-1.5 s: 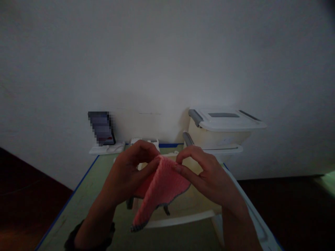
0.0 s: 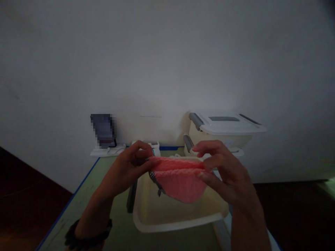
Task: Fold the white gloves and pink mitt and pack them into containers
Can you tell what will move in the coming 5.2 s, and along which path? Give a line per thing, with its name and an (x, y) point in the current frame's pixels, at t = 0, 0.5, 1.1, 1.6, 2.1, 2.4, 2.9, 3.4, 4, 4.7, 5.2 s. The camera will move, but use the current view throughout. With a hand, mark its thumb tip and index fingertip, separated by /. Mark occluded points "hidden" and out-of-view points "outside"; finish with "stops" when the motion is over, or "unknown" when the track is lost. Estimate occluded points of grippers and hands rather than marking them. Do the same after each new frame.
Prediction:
pink mitt with checkered trim: (179, 179) (185, 188) (179, 177) (174, 179) (173, 180) (173, 180) (172, 175) (172, 174) (170, 173) (169, 180) (172, 180)
left hand: (158, 162)/(151, 158) (159, 165)/(160, 167) (160, 168)/(159, 164) (150, 168)/(153, 164) (147, 166)/(150, 163) (147, 165)/(151, 162) (148, 166)/(148, 166) (149, 166)/(148, 166) (150, 162)/(150, 157) (144, 165)/(148, 161) (149, 167)/(153, 163)
right hand: (198, 174)/(202, 176) (190, 172)/(196, 174) (194, 166)/(200, 170) (194, 176)/(199, 180) (191, 178)/(195, 176) (194, 168)/(195, 172) (193, 168)/(194, 168) (194, 168)/(194, 167) (194, 167)/(196, 169) (187, 177)/(185, 162) (187, 174)/(184, 173)

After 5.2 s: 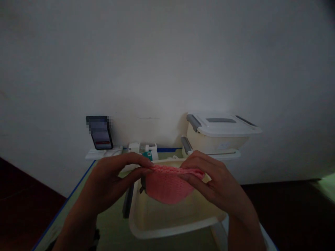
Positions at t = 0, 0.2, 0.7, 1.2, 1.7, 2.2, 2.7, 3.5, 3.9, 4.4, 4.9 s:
pink mitt with checkered trim: (169, 184) (168, 189) (171, 194) (173, 196) (173, 196) (183, 185) (186, 189) (185, 188) (177, 187) (174, 187) (174, 186)
left hand: (145, 171)/(150, 167) (158, 177)/(160, 173) (161, 182)/(165, 178) (163, 187)/(170, 182) (167, 188)/(173, 183) (161, 190)/(163, 181) (161, 189)/(167, 189) (163, 188)/(170, 190) (155, 184)/(162, 184) stops
right hand: (184, 177)/(181, 176) (177, 184)/(174, 174) (178, 184)/(176, 179) (178, 186)/(176, 181) (181, 188)/(179, 182) (202, 171)/(202, 167) (204, 172)/(204, 168) (203, 180)/(201, 177) (199, 184)/(192, 183) (198, 183)/(184, 182) (194, 183)/(190, 182)

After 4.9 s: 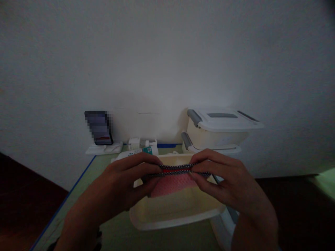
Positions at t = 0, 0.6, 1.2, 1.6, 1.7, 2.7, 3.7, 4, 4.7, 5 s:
pink mitt with checkered trim: (174, 180) (175, 178) (172, 180) (172, 178) (173, 180) (173, 175) (170, 153) stops
left hand: (155, 177)/(161, 175) (155, 175)/(160, 170) (149, 172)/(160, 168) (151, 170)/(160, 164) (151, 172)/(160, 166) (156, 173)/(162, 153) (158, 169)/(156, 142) (157, 166)/(156, 141) stops
right hand: (194, 177)/(190, 176) (193, 173)/(194, 165) (189, 173)/(190, 167) (186, 170)/(196, 165) (188, 171)/(197, 165) (186, 157)/(186, 153) (180, 175)/(181, 138) (179, 176)/(181, 137) (180, 173)/(179, 140) (183, 167)/(181, 138)

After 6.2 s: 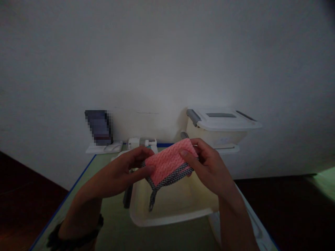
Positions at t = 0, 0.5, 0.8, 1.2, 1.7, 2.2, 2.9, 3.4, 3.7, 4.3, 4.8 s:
pink mitt with checkered trim: (171, 164) (168, 173) (168, 178) (169, 181) (168, 181) (164, 181) (162, 181) (160, 185) (161, 188) (163, 190) (170, 182)
left hand: (153, 168)/(157, 162) (158, 182)/(161, 159) (157, 174)/(161, 169) (158, 176)/(161, 170) (160, 172)/(165, 169) (157, 163)/(163, 162) (162, 166)/(168, 165) (163, 167)/(165, 168) (164, 167)/(162, 167) (164, 171)/(162, 168) (161, 176)/(164, 160)
right hand: (181, 153)/(179, 150) (172, 178)/(173, 160) (173, 172)/(178, 154) (173, 173)/(173, 169) (176, 172)/(171, 169) (177, 173)/(172, 171) (173, 173)/(170, 171) (172, 169)/(173, 170) (170, 169)/(173, 171) (171, 170)/(171, 172) (185, 160)/(182, 148)

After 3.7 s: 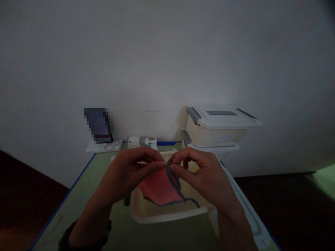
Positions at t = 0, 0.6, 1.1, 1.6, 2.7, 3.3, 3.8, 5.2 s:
pink mitt with checkered trim: (161, 185) (163, 187) (170, 180) (166, 165) (172, 167) (169, 157) (168, 152) (164, 174)
left hand: (164, 165)/(162, 165) (164, 169)/(162, 166) (161, 174)/(164, 158) (154, 153)/(153, 152) (157, 175)/(160, 158) (157, 170)/(158, 140) (156, 164)/(158, 143) (163, 169)/(158, 157)
right hand: (170, 167)/(173, 168) (171, 168)/(171, 169) (185, 158)/(182, 145) (181, 158)/(178, 152) (193, 148)/(184, 136) (181, 169)/(181, 135) (181, 163)/(176, 139) (171, 175)/(168, 162)

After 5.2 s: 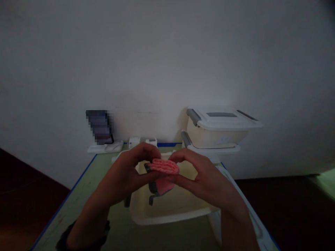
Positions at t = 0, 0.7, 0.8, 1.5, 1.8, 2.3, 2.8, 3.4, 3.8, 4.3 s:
pink mitt with checkered trim: (163, 175) (167, 174) (167, 174) (161, 177) (164, 179) (163, 176) (162, 179) (168, 173) (168, 170) (167, 168)
left hand: (162, 171)/(158, 159) (159, 173)/(159, 168) (158, 172)/(159, 167) (157, 173)/(161, 169) (158, 176)/(162, 171) (159, 175)/(168, 169) (160, 175)/(166, 170) (167, 183)/(166, 162) (163, 172)/(165, 164) (163, 184)/(168, 170)
right hand: (170, 176)/(168, 164) (175, 173)/(172, 163) (174, 173)/(172, 162) (174, 179)/(166, 168) (176, 175)/(171, 171) (172, 181)/(164, 167) (174, 177)/(172, 176) (183, 166)/(187, 167) (173, 159)/(175, 151) (171, 158)/(173, 153)

